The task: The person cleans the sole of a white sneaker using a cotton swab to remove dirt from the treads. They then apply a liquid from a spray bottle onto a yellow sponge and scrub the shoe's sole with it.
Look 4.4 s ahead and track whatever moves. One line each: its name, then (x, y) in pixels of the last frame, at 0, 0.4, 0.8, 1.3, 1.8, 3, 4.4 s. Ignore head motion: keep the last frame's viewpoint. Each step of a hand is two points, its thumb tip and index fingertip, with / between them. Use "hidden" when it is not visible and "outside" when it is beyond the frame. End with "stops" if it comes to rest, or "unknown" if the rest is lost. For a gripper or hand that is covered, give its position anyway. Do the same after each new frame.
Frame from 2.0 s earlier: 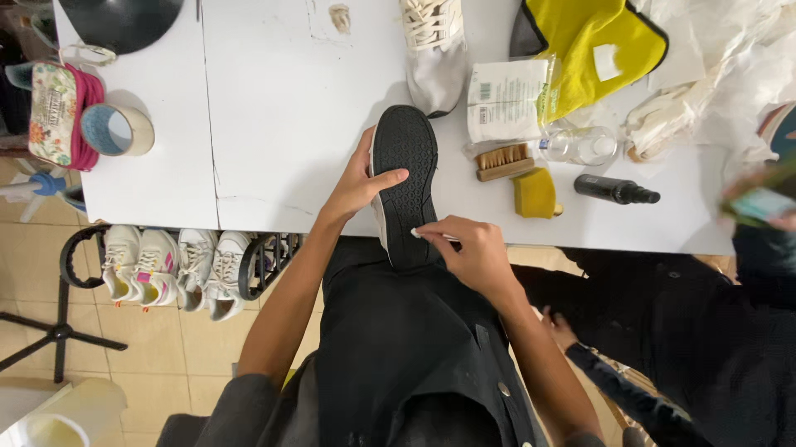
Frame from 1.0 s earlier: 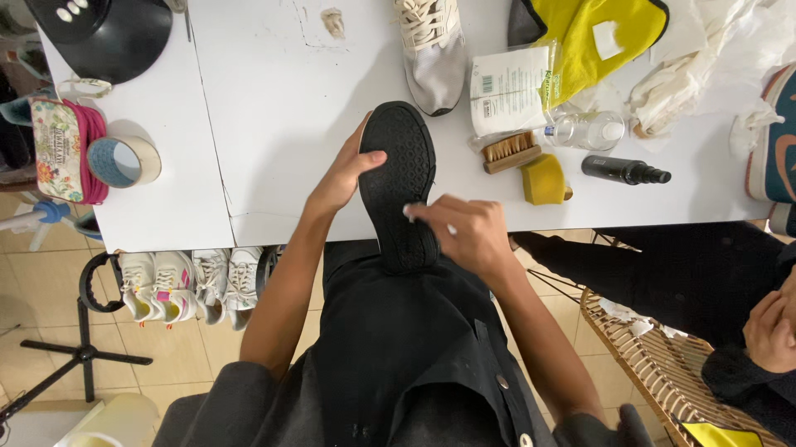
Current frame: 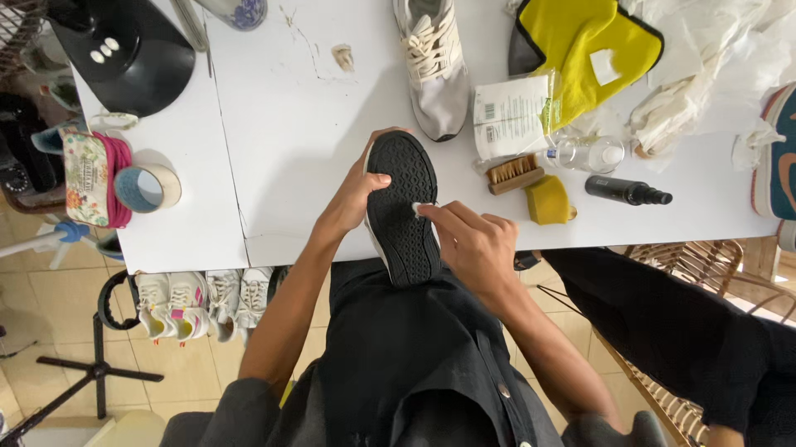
cotton swab: (425, 214) (421, 219) (404, 205) (415, 204) (427, 208) (439, 196) (431, 178)
left hand: (406, 169)/(406, 120) (394, 178)/(392, 130) (391, 178)/(402, 129) (401, 186)/(409, 134) (397, 210)/(414, 142) (403, 193)/(419, 174) (419, 186)/(418, 171)
right hand: (439, 209)/(423, 210) (431, 214)/(419, 219) (415, 201)/(403, 205) (442, 207)/(412, 203) (422, 203)/(406, 198) (435, 195)/(433, 188) (430, 188)/(424, 184)

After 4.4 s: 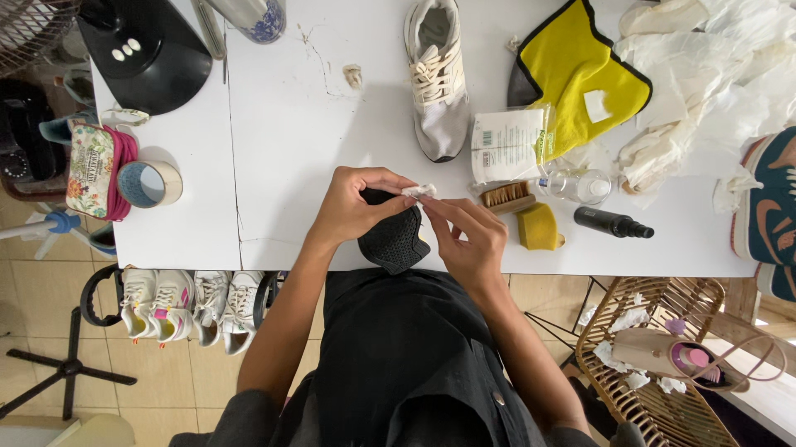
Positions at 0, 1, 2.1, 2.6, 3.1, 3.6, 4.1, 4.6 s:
white sneaker with black sole: (393, 232) (394, 228) (409, 231) (390, 217) (341, 199) (358, 220) (375, 221) (381, 221)
cotton swab: (428, 195) (431, 200) (455, 202) (454, 224) (446, 228) (407, 256) (416, 254) (424, 251)
left hand: (416, 202)/(416, 187) (408, 196)/(418, 184) (405, 189)/(434, 193) (365, 168)/(396, 149) (266, 161)/(289, 141) (314, 171)/(336, 163) (344, 173)/(358, 169) (342, 177)/(357, 174)
right hand: (426, 204)/(420, 200) (424, 200)/(418, 201) (461, 199)/(450, 197) (441, 220)/(438, 215) (437, 224)/(437, 215) (411, 250)/(405, 252) (435, 253)/(414, 247) (430, 248)/(422, 249)

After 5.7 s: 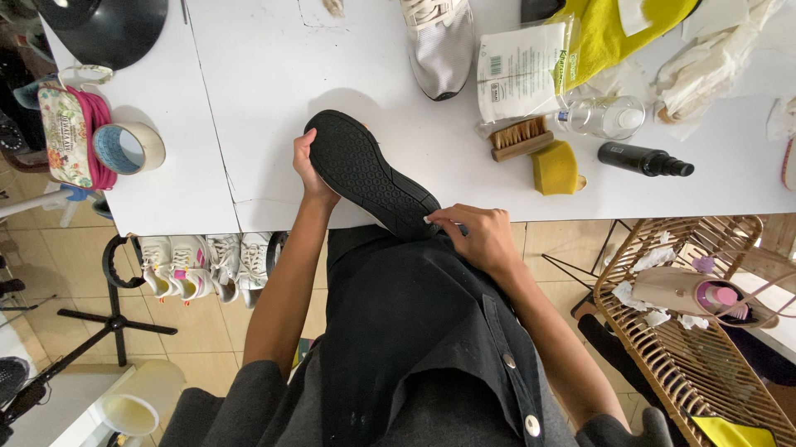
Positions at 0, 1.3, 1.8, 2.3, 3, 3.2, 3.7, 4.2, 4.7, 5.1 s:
white sneaker with black sole: (371, 176) (378, 176) (372, 173) (397, 129) (401, 22) stops
cotton swab: (435, 222) (440, 225) (466, 173) (476, 155) stops
black spray bottle: (644, 159) (644, 159) (644, 159) (644, 159) (644, 159) (644, 159) (644, 159) (644, 159) (644, 159) (678, 155)
left hand: (317, 124)/(340, 113) (321, 134)/(338, 126) (345, 134)/(345, 109) (419, 215)/(433, 214) (485, 146)/(490, 119) (573, 177)/(583, 153) (543, 166)/(555, 149) (581, 179)/(595, 151) (599, 183)/(605, 175) (598, 194)/(591, 156)
right hand: (439, 218)/(432, 220) (455, 224)/(442, 228) (464, 177)/(454, 165) (442, 158)/(421, 143) (516, 157)/(517, 147) (612, 156)/(610, 148) (592, 192)/(619, 149) (590, 192)/(605, 152) (627, 199)/(633, 200) (665, 151)/(694, 139)

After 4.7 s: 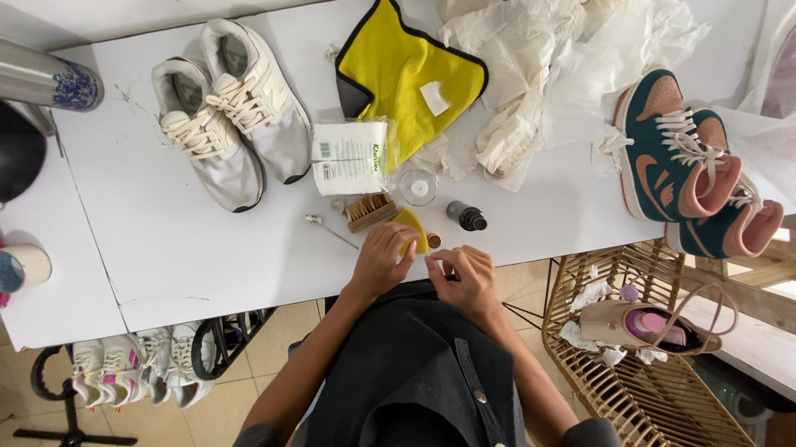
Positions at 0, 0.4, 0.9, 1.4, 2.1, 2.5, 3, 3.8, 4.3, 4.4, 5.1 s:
yellow sponge: (410, 230) (409, 232) (394, 243) (409, 243) (411, 239) (406, 233) (408, 252) (365, 248) (347, 252) (343, 246) (338, 238)
black spray bottle: (466, 216) (470, 210) (439, 269) (443, 273) (468, 258) (461, 215) stops
left hand: (417, 243)/(419, 235) (426, 252)/(409, 220) (378, 254)/(405, 216) (393, 249)/(423, 221) (391, 239)/(428, 220) (377, 216)/(421, 218) (384, 260)/(421, 237) (322, 252)/(359, 223) (313, 246)/(342, 225) (316, 250)/(333, 222) (227, 205)/(230, 185)
right hand: (425, 257)/(429, 257) (456, 209)/(473, 196) (419, 273)/(422, 247) (435, 272)/(430, 249) (444, 258)/(464, 233) (447, 230)/(484, 204) (387, 250)/(406, 223) (328, 265)/(363, 202) (318, 259)/(344, 201) (318, 246)/(322, 214) (307, 227)/(316, 210)

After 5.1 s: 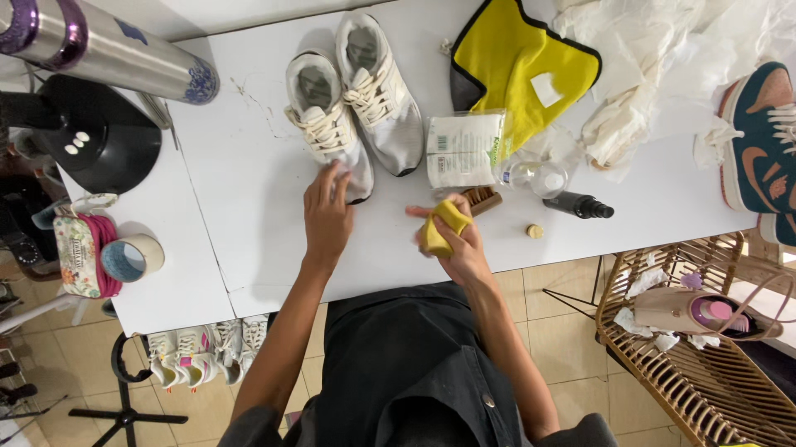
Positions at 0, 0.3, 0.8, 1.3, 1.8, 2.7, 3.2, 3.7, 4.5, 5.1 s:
white sneaker with black sole: (330, 127) (306, 162) (338, 259) (343, 267) (325, 255) (329, 269) (339, 272) (351, 278) (367, 282) (388, 291)
yellow sponge: (444, 227) (439, 222) (385, 244) (315, 255) (323, 318) (363, 307) (389, 331) (353, 282) (357, 329) (346, 255)
left hand: (342, 194)/(349, 175) (319, 217)/(303, 189) (307, 200)/(320, 191) (308, 198)/(345, 199) (298, 201)/(325, 201) (271, 238)/(296, 222) (274, 247)/(299, 226) (291, 268)/(329, 233) (308, 265)/(335, 241) (336, 274)/(386, 233)
right hand: (436, 217)/(445, 200) (447, 194)/(435, 233) (402, 207)/(378, 247) (318, 267)/(322, 267) (324, 328)/(324, 330) (373, 311)/(367, 314) (397, 337)/(391, 340) (344, 293)/(352, 280) (363, 339)/(355, 344) (336, 240)/(351, 249)

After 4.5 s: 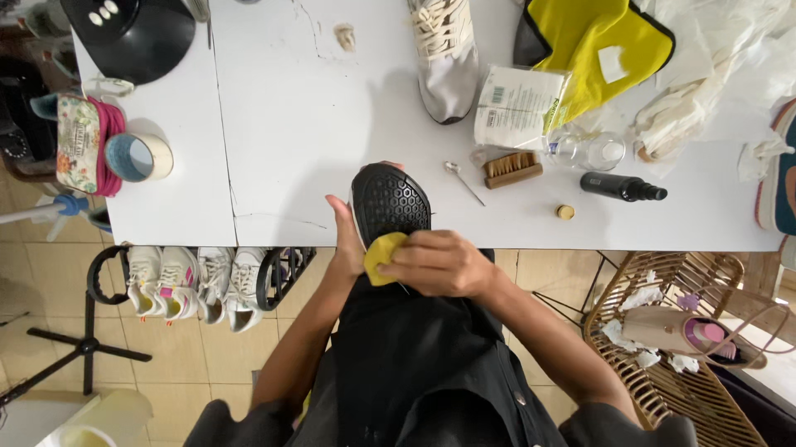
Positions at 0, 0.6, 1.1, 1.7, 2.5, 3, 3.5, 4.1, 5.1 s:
white sneaker with black sole: (392, 221) (419, 229) (413, 217) (365, 206) (351, 210) (349, 206) (364, 208) (399, 230) (389, 140)
yellow sponge: (384, 257) (391, 172) (415, 144) (401, 208) (422, 241) (381, 251) (361, 236) (405, 225) (493, 173)
left hand: (340, 183)/(363, 175) (370, 198)/(426, 169) (364, 179)/(427, 157) (307, 164)/(342, 149) (278, 172)/(307, 166) (297, 174)/(330, 155) (314, 184)/(344, 164) (352, 218)/(416, 190) (427, 217)/(453, 178)
right hand: (389, 269)/(380, 272) (385, 152)/(396, 168) (400, 127)/(408, 138) (417, 215)/(417, 215) (428, 247)/(425, 241) (395, 261)/(394, 255) (380, 243)/(367, 242) (447, 210)/(453, 228) (517, 155)/(503, 149)

